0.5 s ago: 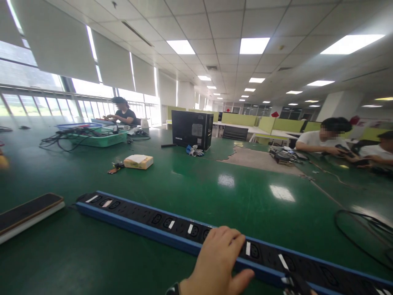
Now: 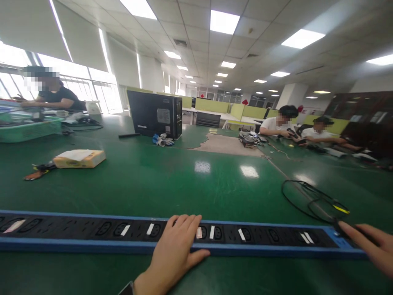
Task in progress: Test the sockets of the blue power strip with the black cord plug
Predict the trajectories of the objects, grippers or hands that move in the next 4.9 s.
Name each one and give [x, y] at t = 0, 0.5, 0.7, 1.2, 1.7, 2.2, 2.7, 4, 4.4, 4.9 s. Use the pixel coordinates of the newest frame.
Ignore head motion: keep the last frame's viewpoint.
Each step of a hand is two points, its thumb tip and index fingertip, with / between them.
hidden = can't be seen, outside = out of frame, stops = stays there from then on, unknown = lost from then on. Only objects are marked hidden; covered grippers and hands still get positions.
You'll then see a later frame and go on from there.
black power cord plug: hidden hidden [346, 235] [338, 222] [338, 225] [338, 230] [336, 229] [321, 234] [321, 233] [319, 229]

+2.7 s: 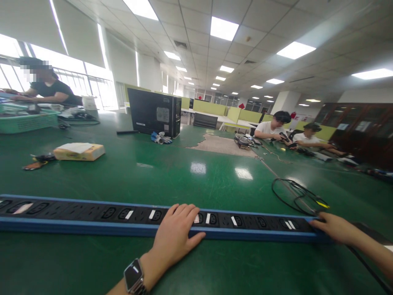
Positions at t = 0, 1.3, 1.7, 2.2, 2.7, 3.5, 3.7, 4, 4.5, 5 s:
black power cord plug: [316, 219] [304, 223] [303, 223] [303, 220] [302, 221] [301, 219] [303, 221] [311, 210] [281, 220] [271, 220]
right hand: [311, 218]/[318, 226] [296, 214]/[307, 222] [298, 216]/[307, 223] [297, 216]/[305, 221] [296, 214]/[304, 222] [296, 218]/[302, 222] [297, 215]/[304, 224] [301, 207]/[311, 218] [273, 210]/[284, 223] [265, 211]/[275, 219]

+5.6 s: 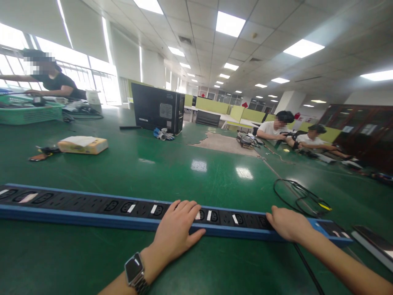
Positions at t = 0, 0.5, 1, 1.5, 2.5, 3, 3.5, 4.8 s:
black power cord plug: [271, 221] [271, 221] [264, 209] [231, 219] [228, 219] [228, 218] [229, 223] [229, 218]
left hand: [203, 230]/[203, 209] [204, 229]/[203, 209] [204, 230]/[203, 209] [205, 231]/[204, 210] [204, 231]/[204, 209] [205, 231]/[204, 210] [204, 231]/[204, 210] [237, 226]/[241, 242]
right hand: [268, 212]/[274, 219] [268, 215]/[276, 222] [255, 200]/[266, 211] [224, 210]/[234, 218] [219, 213]/[230, 214] [228, 188]/[229, 199] [206, 191]/[207, 197] [232, 204]/[235, 215]

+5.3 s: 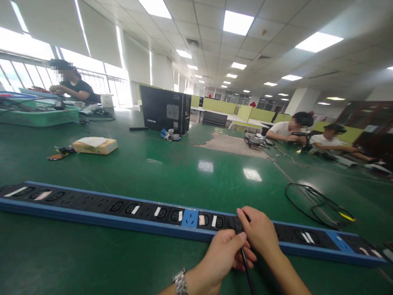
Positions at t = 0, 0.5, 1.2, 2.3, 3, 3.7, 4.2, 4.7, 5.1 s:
black power cord plug: [236, 225] [242, 186] [189, 217] [192, 216] [190, 217] [177, 186] [139, 207] [145, 210] [141, 209]
left hand: [248, 232]/[250, 247] [251, 189]/[254, 206] [191, 213]/[191, 241] [199, 224]/[198, 216] [196, 220]/[197, 231] [175, 196]/[180, 207] [139, 206]/[136, 223] [149, 209]/[130, 230] [149, 211]/[147, 208]
right hand: [239, 210]/[243, 222] [242, 213]/[243, 222] [239, 212]/[241, 220] [239, 211]/[240, 220] [232, 219]/[233, 216] [234, 217]/[233, 216] stops

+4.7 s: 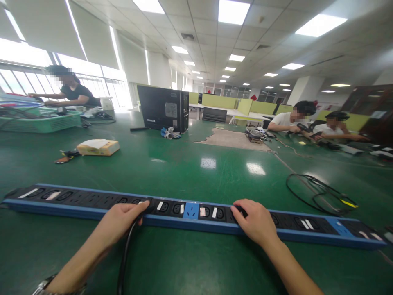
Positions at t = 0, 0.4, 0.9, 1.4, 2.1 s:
black power cord plug: [148, 205] [143, 204] [146, 205] [148, 205] [102, 179]
left hand: [151, 203]/[134, 224] [151, 206]/[150, 203] [144, 209]/[140, 209] [144, 210]/[147, 216] [99, 185]/[98, 198]

